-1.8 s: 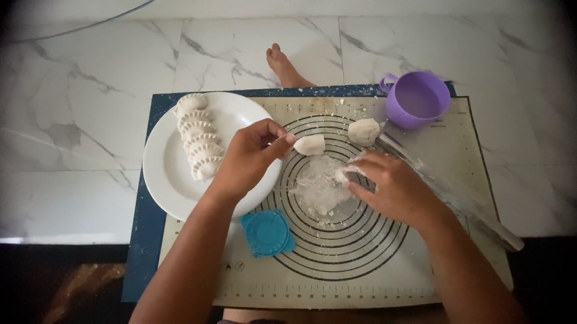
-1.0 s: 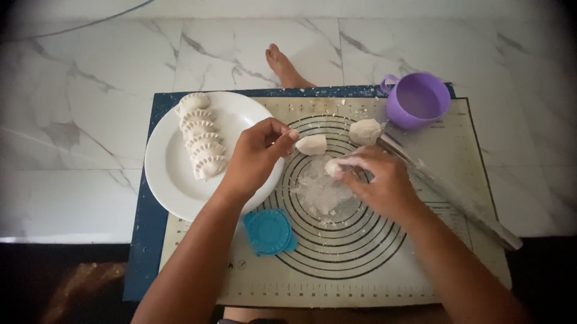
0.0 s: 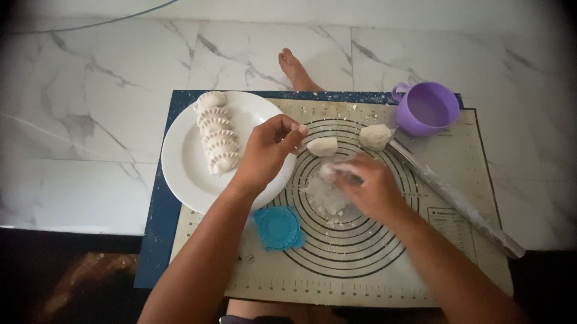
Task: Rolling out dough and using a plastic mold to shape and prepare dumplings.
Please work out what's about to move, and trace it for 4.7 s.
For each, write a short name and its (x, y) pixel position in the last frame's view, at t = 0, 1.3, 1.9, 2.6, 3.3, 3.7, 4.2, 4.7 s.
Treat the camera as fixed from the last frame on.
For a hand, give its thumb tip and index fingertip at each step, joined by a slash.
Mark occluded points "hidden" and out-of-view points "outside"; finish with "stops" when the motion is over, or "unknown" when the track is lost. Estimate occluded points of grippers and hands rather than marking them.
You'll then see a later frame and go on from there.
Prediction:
small dough ball: (328, 170) (382, 167) (399, 161) (366, 157) (374, 152) (389, 161) (387, 151) (404, 160)
medium piece of dough: (323, 147) (323, 147) (323, 147) (323, 147) (323, 147) (323, 147) (331, 145) (317, 125)
left hand: (303, 131)/(302, 135) (306, 132)/(303, 137) (307, 132)/(306, 138) (307, 133)/(305, 137) (308, 135)/(305, 137) (321, 163)/(324, 136) (316, 155)/(327, 138) (313, 134)/(308, 120)
right hand: (332, 176)/(330, 170) (386, 141)/(378, 160) (415, 128)/(404, 164) (365, 161)/(369, 150) (381, 146)/(372, 144) (383, 141)/(382, 145) (392, 141)/(392, 130) (420, 127)/(408, 164)

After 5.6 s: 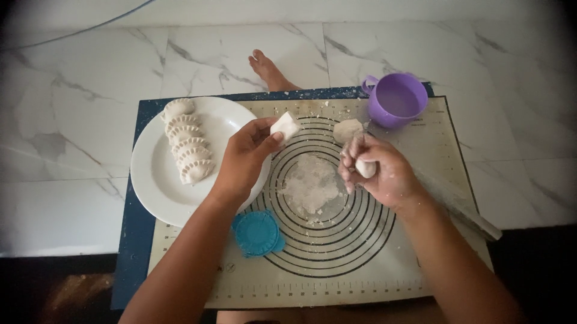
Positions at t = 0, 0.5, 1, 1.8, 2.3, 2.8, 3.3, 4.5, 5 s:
small dough ball: (365, 167) (371, 162) (365, 159) (355, 155) (355, 147) (360, 147) stops
medium piece of dough: (285, 128) (285, 129) (284, 128) (282, 129) (287, 134) (308, 153) (325, 165) (332, 172) (357, 148)
tiny scrap of dough: hidden hidden hidden hidden hidden hidden hidden (314, 174) (296, 149)
left hand: (282, 135)/(279, 123) (282, 135)/(279, 124) (283, 134)/(280, 123) (281, 135)/(278, 124) (284, 137)/(286, 127) (305, 165)/(302, 145) (319, 177)/(317, 156) (319, 181)/(320, 166) (302, 153)/(300, 142)
right hand: (361, 155)/(353, 154) (375, 126)/(369, 165) (389, 120)/(383, 162) (360, 143)/(357, 136) (350, 139)/(353, 164) (340, 160)/(339, 140) (326, 175)/(327, 157) (330, 181)/(331, 167) (353, 148)/(352, 136)

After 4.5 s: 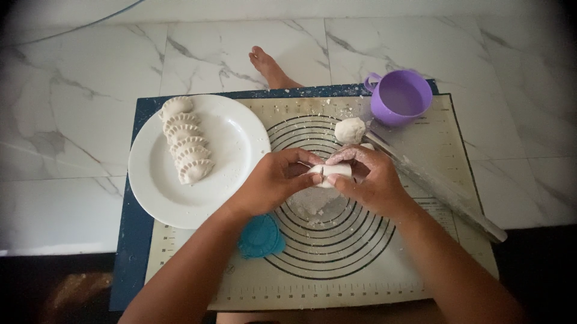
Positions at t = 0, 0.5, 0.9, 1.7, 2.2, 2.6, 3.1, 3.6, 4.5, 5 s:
medium piece of dough: (334, 174) (360, 148) (368, 147) (358, 150) (351, 151) (363, 152) (363, 181) (364, 178) (355, 166) (371, 171)
tiny scrap of dough: (316, 174) (297, 147) (298, 146) (302, 152) stops
left hand: (320, 181)/(321, 166) (303, 153)/(301, 141) (294, 154)/(302, 140) (289, 150)/(293, 133) (288, 147)/(292, 131) (288, 146)/(292, 130) (291, 144)/(296, 132) (290, 152)/(293, 138) (287, 144)/(293, 134) (284, 143)/(290, 134)
right hand: (332, 181)/(333, 167) (355, 148)/(354, 136) (362, 142)/(364, 136) (377, 132)/(359, 133) (352, 148)/(347, 134) (352, 145)/(348, 140) (344, 162)/(353, 173) (367, 154)/(373, 178) (356, 155)/(344, 150) (368, 138)/(366, 173)

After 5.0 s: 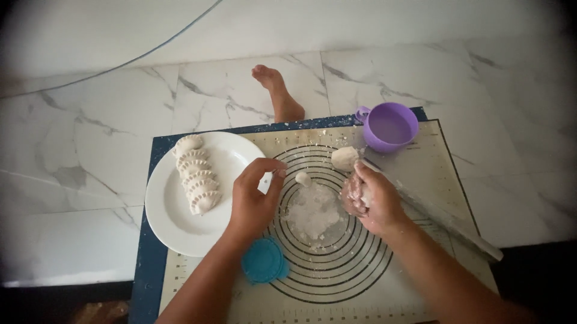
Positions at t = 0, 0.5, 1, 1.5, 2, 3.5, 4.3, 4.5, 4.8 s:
medium piece of dough: (364, 193) (364, 191) (361, 192) (357, 186) (349, 184) (362, 190) (355, 187) (369, 190) (354, 183)
right hand: (360, 164)/(360, 196) (367, 157)/(361, 190) (361, 159)/(357, 188) (353, 162)/(345, 176) (348, 165)/(342, 169) (361, 158)/(353, 188) (348, 166)/(344, 175) (375, 150)/(365, 188) (351, 164)/(346, 172)

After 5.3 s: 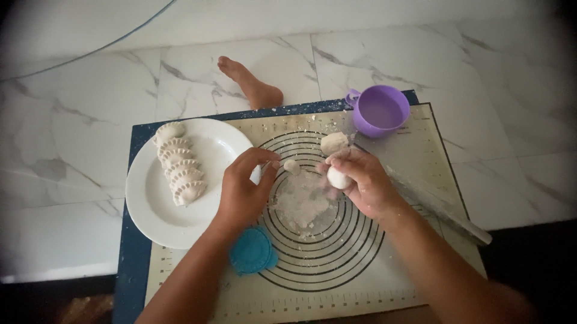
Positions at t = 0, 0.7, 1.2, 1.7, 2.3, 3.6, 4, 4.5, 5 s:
medium piece of dough: (339, 176) (356, 177) (310, 189) (247, 160) hidden (234, 160) (224, 173) (239, 164) (257, 155)
left hand: (274, 166)/(280, 157) (274, 165)/(281, 155) (312, 206)/(321, 169) (246, 158)/(257, 148) (216, 138)/(227, 177) (233, 141)/(237, 142) (193, 134)/(218, 170) (239, 145)/(242, 143) (253, 146)/(257, 138)
right hand: (336, 160)/(330, 165) (352, 145)/(350, 177) (320, 185)/(311, 155) (329, 165)/(305, 166) (320, 173)/(307, 181) (317, 177)/(306, 181) stops

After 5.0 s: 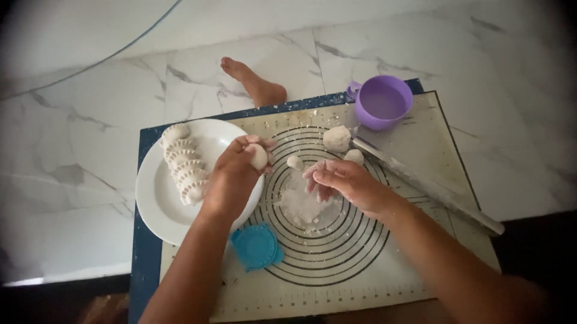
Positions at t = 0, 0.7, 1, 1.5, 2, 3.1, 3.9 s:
medium piece of dough: (257, 157) (244, 165) (244, 164) (260, 166) (304, 188) (398, 81) (426, 29)
left hand: (253, 147)/(256, 139) (252, 146)/(249, 157) (243, 145)/(249, 142) (241, 142)/(264, 146) (307, 198)/(297, 155) (284, 168)/(289, 161) (284, 170)/(290, 165)
right hand: (317, 174)/(308, 178) (315, 176)/(307, 183) (316, 176)/(308, 179) (314, 180)/(308, 179) (301, 205)/(298, 172) (399, 89)/(411, 69) (432, 43)/(450, 12)

